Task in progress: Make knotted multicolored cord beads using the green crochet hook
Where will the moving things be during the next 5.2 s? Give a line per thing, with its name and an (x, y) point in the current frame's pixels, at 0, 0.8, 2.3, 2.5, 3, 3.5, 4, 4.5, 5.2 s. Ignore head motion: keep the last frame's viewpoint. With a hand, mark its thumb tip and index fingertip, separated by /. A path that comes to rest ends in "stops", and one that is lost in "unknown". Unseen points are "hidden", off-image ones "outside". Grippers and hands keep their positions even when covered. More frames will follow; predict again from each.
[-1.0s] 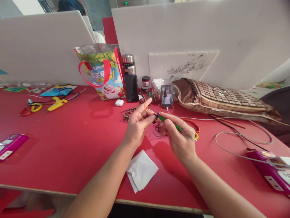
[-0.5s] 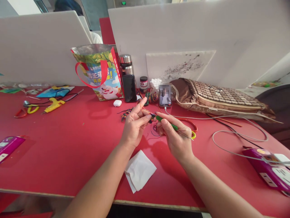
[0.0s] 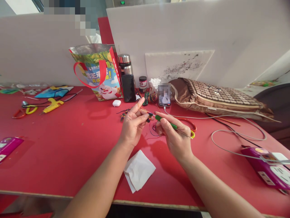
knotted multicolored cord bead with loose ends: (150, 116) (151, 115) (150, 115) (149, 115) (148, 115) (145, 115) (142, 115) (141, 116) (139, 120)
left hand: (150, 114)/(144, 97) (151, 114)/(144, 96) (150, 114)/(143, 97) (149, 113)/(143, 97) (146, 113)/(142, 96) (144, 113)/(142, 97) (141, 114)/(142, 98) (140, 115)/(144, 100) (137, 119)/(148, 109)
right hand: (163, 120)/(157, 115) (163, 120)/(157, 114) (162, 121)/(157, 115) (162, 121)/(157, 114) (161, 123)/(157, 114) (161, 123)/(157, 115) (159, 124)/(155, 116) (159, 124)/(154, 117) (160, 126)/(155, 121)

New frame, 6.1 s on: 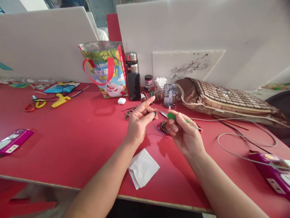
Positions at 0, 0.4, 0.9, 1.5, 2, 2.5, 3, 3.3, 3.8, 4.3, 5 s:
green crochet hook: (177, 119) (177, 118) (176, 119) (175, 121) (172, 123) (173, 122) (171, 124) (172, 125) (173, 122) (174, 121) (178, 121)
knotted multicolored cord bead with loose ends: (155, 113) (156, 113) (156, 115) (159, 117) (159, 118) (160, 118) (159, 120) (160, 118) (158, 117) (158, 117) (156, 119)
left hand: (156, 113)/(156, 98) (160, 111)/(156, 98) (159, 111)/(153, 98) (160, 114)/(156, 96) (161, 115)/(155, 98) (161, 115)/(155, 97) (162, 118)/(156, 98) (163, 115)/(152, 96) (160, 114)/(151, 95) (159, 115)/(155, 96) (158, 116)/(156, 96)
right hand: (177, 113)/(170, 111) (176, 113)/(170, 111) (175, 114)/(169, 111) (172, 116)/(166, 114) (167, 119)/(162, 115) (169, 118)/(163, 115) (165, 119)/(160, 118) (167, 121)/(163, 116) (171, 119)/(165, 113) (171, 119)/(165, 114) (175, 118)/(170, 113)

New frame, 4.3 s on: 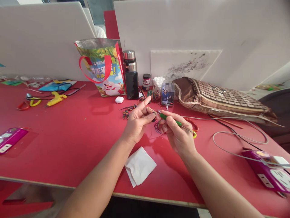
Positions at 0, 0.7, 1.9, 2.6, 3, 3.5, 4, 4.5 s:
green crochet hook: (170, 120) (174, 119) (180, 123) (178, 124) (176, 124) (172, 118) (171, 117) (165, 120)
knotted multicolored cord bead with loose ends: (155, 116) (152, 117) (151, 129) (153, 133) (154, 134) (155, 121) (155, 121) (149, 122)
left hand: (156, 114)/(152, 95) (155, 114)/(153, 95) (148, 126)/(166, 112) (149, 130)/(172, 117) (150, 130)/(172, 117) (158, 116)/(159, 97) (159, 114)/(157, 97) (153, 115)/(156, 99)
right hand: (168, 117)/(162, 113) (172, 116)/(166, 112) (178, 120)/(171, 119) (178, 121)/(171, 122) (176, 120)/(169, 122) (172, 113)/(167, 113) (170, 113)/(165, 112) (166, 112)/(164, 106)

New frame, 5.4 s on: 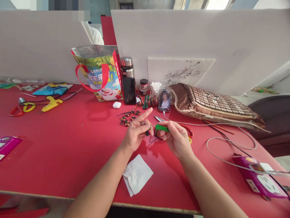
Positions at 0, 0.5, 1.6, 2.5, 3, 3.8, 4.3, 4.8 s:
green crochet hook: (164, 128) (170, 124) (163, 137) (166, 146) stops
knotted multicolored cord bead with loose ends: (148, 131) (153, 133) (138, 122) (141, 121) (148, 124) (155, 126) (143, 119) (143, 125)
left hand: (152, 124)/(152, 109) (158, 128)/(158, 122) (143, 117)/(140, 116) (143, 120)/(141, 117) (151, 127)/(152, 119) (146, 117)/(150, 125) (145, 121)/(143, 114) (147, 121)/(145, 120)
right hand: (169, 122)/(160, 124) (177, 117)/(168, 119) (154, 132)/(152, 137) (169, 145)/(161, 139) (149, 124)/(150, 125) (158, 125)/(158, 124) (152, 132)/(144, 118) (151, 137)/(139, 124)

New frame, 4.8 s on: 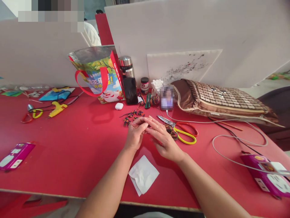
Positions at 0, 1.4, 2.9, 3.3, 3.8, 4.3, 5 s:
knotted multicolored cord bead with loose ends: (146, 128) (156, 125) (156, 129) stops
left hand: (149, 124)/(148, 122) (156, 127)/(152, 118) (154, 124)/(154, 122) (157, 127)/(154, 130) (154, 125)/(153, 127) (156, 126)/(151, 126) (160, 130)/(158, 129)
right hand: (154, 139)/(142, 128) (157, 128)/(156, 120) (158, 129)/(159, 124) (160, 125)/(160, 123) (157, 130)/(158, 130) (158, 127)/(159, 130) (157, 128)/(156, 125)

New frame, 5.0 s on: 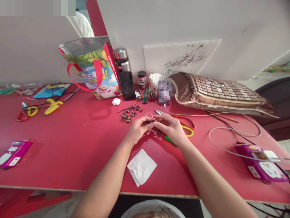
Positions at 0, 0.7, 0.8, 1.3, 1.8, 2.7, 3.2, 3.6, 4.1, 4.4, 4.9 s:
left hand: (157, 123)/(155, 123) (155, 121)/(152, 120) (154, 121)/(152, 119) (156, 122)/(152, 121) (152, 121)/(150, 120) (151, 117)/(147, 121) (153, 118)/(148, 119) (151, 118)/(147, 117) (152, 118)/(148, 116) (152, 118)/(148, 116) (152, 118)/(148, 119)
right hand: (154, 122)/(153, 119) (158, 117)/(160, 123) (157, 118)/(159, 123) (153, 122)/(157, 125) (155, 123)/(158, 126) (160, 118)/(162, 120) (157, 119)/(158, 122) (157, 119)/(159, 114) (151, 124)/(152, 127) (156, 120)/(158, 123) (153, 126)/(152, 125)

